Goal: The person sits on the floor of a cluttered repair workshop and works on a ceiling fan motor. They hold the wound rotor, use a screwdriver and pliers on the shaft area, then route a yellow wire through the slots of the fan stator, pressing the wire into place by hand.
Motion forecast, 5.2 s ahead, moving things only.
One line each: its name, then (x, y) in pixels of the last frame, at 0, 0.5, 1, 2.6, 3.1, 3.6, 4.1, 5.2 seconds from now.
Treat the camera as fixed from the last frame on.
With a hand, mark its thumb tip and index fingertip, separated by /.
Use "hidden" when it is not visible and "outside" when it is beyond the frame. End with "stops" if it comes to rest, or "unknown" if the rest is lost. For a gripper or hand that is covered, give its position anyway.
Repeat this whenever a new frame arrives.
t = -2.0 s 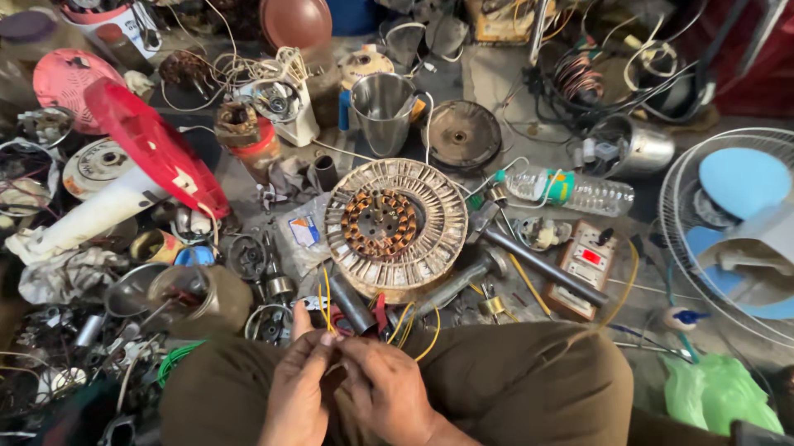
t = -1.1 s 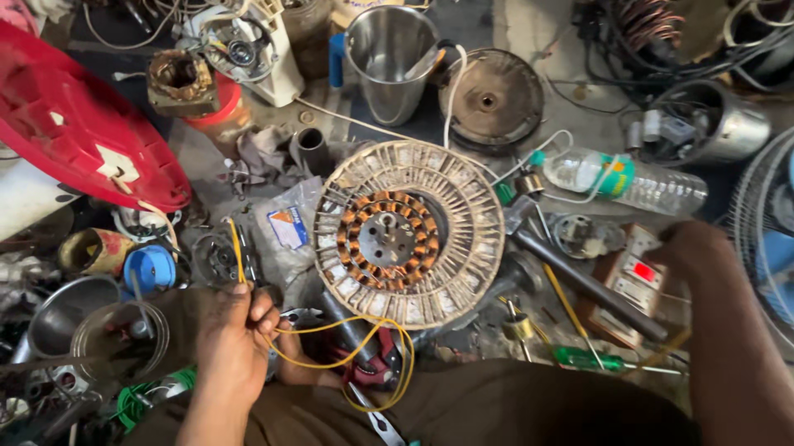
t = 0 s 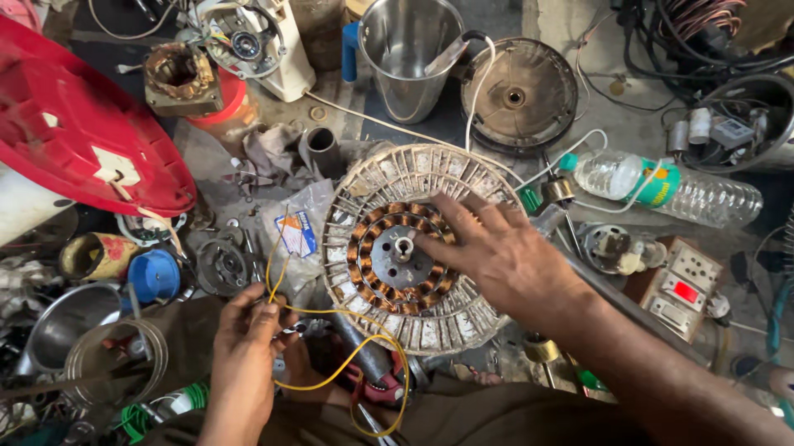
thin yellow wire: (347, 359) (354, 363) (356, 359) hidden hidden hidden (341, 308) (340, 325)
white power cord with plug: (605, 208) (605, 208) (605, 208) (605, 208) (647, 170) (779, 215) (718, 282) (647, 241)
right hand: (487, 255)/(416, 230) (486, 254)/(407, 226) (482, 245)/(430, 203) (711, 222)/(725, 215) (638, 163)/(646, 164) outside (787, 284)/(791, 267) (682, 261)/(705, 233)

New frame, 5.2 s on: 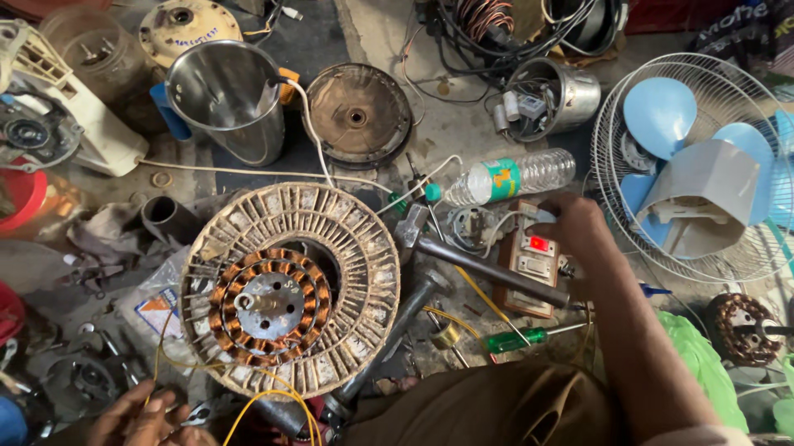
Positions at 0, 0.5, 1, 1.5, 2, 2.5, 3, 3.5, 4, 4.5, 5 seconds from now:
copper-wound fan stator with shaft: (269, 306) (269, 306) (262, 291) outside outside outside outside outside outside outside outside
thin yellow wire: (261, 396) (268, 374) (248, 337) stops
yellow-handled screwdriver: hidden hidden hidden hidden hidden outside outside (462, 434) outside outside outside
left hand: (161, 381)/(155, 358) (114, 395)/(108, 388) (313, 418)/(309, 404) (141, 436)/(251, 340) unknown
right hand: (532, 230)/(541, 201) (491, 228)/(501, 183) (274, 276)/(264, 248) outside/(275, 430) outside/(334, 427) outside outside outside/(467, 431) outside outside outside

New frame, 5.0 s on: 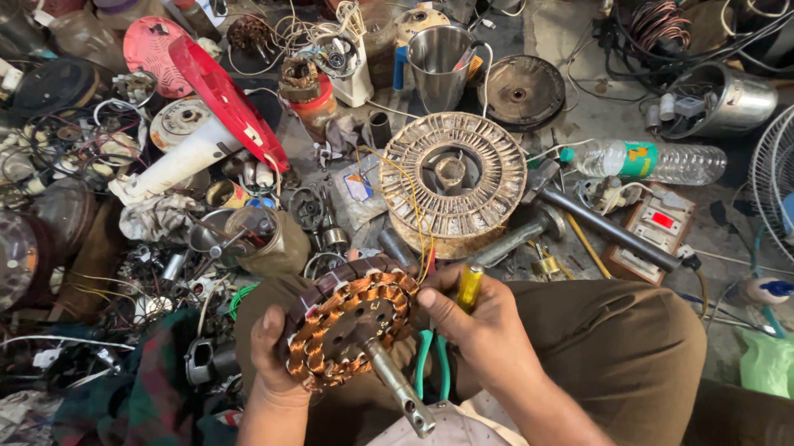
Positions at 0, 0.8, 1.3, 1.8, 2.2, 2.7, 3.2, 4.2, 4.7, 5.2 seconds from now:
copper-wound fan stator with shaft: (352, 322) (347, 322) (336, 327) (339, 334) (339, 339) (356, 334) (354, 330) (347, 330) (347, 325) (346, 323)
yellow-handled screwdriver: (469, 289) (455, 276) (507, 297) (498, 323) (492, 337) (503, 310) (496, 315) (495, 335) (497, 336) (489, 358)
left hand: (267, 309)/(315, 290) (266, 293)/(328, 269) (322, 278)/(397, 273) (308, 303)/(372, 289) (296, 295)/(356, 275) (281, 294)/(343, 272) (281, 289)/(345, 266) (325, 327)/(303, 286) (294, 299)/(351, 259) (281, 302)/(330, 279)
right hand: (422, 295)/(424, 293) (411, 298)/(416, 277) (509, 257)/(481, 266) (485, 323)/(468, 311) (469, 342)/(454, 329) (509, 299)/(483, 303) (496, 302)/(472, 312) (478, 335)/(462, 330) (480, 335)/(462, 327) (452, 341)/(448, 340)

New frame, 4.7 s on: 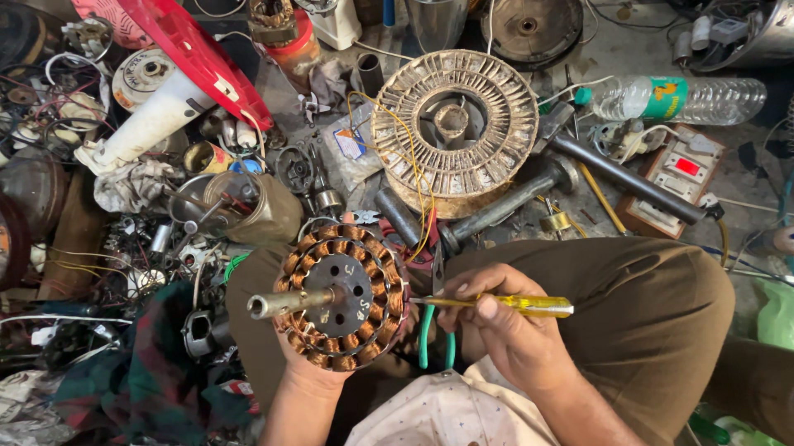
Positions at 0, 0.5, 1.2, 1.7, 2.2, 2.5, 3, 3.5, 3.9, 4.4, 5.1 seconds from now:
copper-wound fan stator with shaft: (342, 297) (343, 292) (346, 284) (348, 281) (364, 286) (372, 298) (371, 302) (369, 303) (370, 305) (363, 303) (378, 309)
yellow-handled screwdriver: (506, 305) (498, 328) (478, 348) (472, 320) (433, 357) (471, 346) (463, 347) (462, 346) (462, 346) (536, 286) (496, 258)
left hand: (282, 273)/(342, 225) (271, 274)/(323, 246) (278, 273)/(325, 247) (303, 263)/(353, 238) (296, 265)/(342, 238) (293, 267)/(353, 241) (297, 265)/(357, 243) (300, 267)/(358, 246) (301, 266)/(357, 247) (307, 263)/(355, 225) (311, 267)/(364, 253)
right hand: (488, 305)/(467, 296) (457, 312)/(453, 309) (445, 320)/(444, 311) (445, 310)/(438, 272) (427, 336)/(415, 292) (444, 329)/(454, 262) (438, 337)/(434, 280) (434, 341)/(433, 277) (435, 346)/(433, 282) (551, 264)/(515, 274) (466, 286)/(462, 262)

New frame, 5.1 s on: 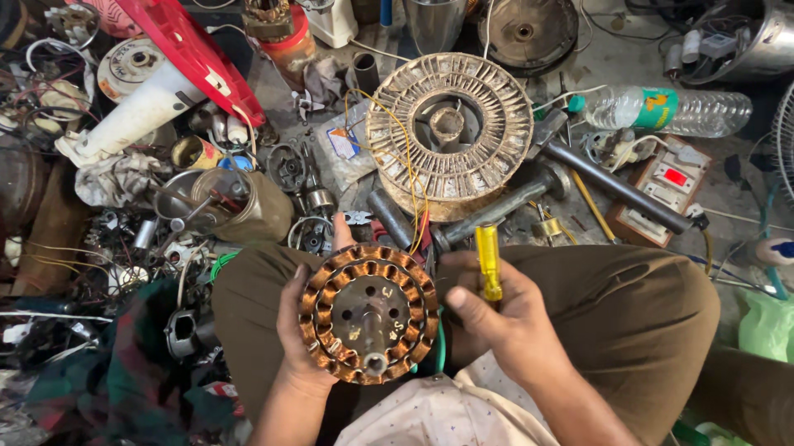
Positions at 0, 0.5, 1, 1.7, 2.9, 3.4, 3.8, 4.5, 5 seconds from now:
copper-wound fan stator with shaft: (368, 313) (378, 312) (287, 231) (311, 242) (341, 227) (354, 216) (374, 212) (400, 228) (409, 223)
yellow-handled screwdriver: (489, 265) (463, 276) (458, 347) (456, 327) stops
left hand: (300, 269)/(355, 256) (311, 271)/(359, 261) (217, 223)/(286, 181) (241, 231)/(300, 196) (294, 207)/(326, 194) (316, 186)/(345, 204) (336, 181)/(367, 197) (350, 192)/(386, 190) (373, 187)/(409, 192)
right hand: (458, 292)/(454, 267) (450, 287)/(457, 280) (474, 366)/(480, 341) (468, 301)/(473, 277) (613, 222)/(608, 213) (521, 191)/(530, 181) (485, 270)/(495, 255) (283, 359)/(287, 348) (279, 331)/(262, 327)

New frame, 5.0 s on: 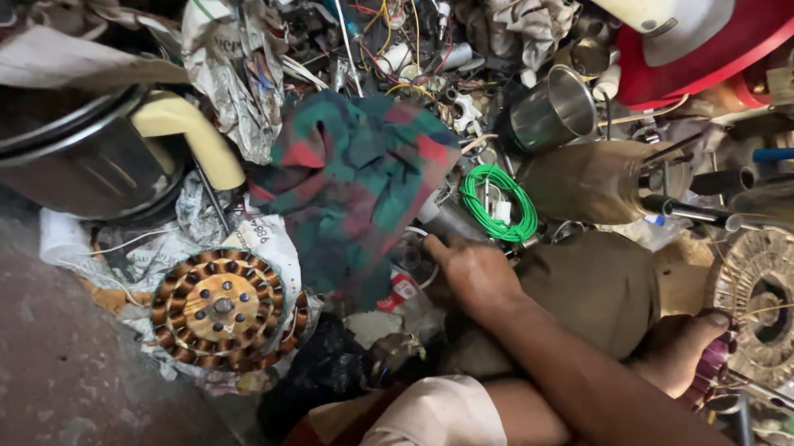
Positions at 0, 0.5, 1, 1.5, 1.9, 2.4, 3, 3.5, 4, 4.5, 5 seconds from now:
copper-wound fan stator with shaft: (712, 362) (720, 370) (690, 369) (670, 357) (689, 366) (754, 421) (733, 400) (652, 404) (686, 412) (640, 391) (624, 381)
left hand: (731, 314)/(741, 346) (740, 319)/(745, 352) (722, 321)/(724, 350) (664, 298)/(669, 279) (697, 351)/(682, 288) (789, 411)/(751, 341) (750, 335)/(772, 357) (649, 355)/(663, 357) (713, 370)/(697, 317) (644, 349)/(643, 328) (612, 338)/(628, 341)
right hand: (451, 265)/(433, 241) (435, 282)/(438, 284) (427, 286)/(431, 281) outside outside outside outside (712, 418)/(722, 400) outside outside (765, 433)/(776, 420)

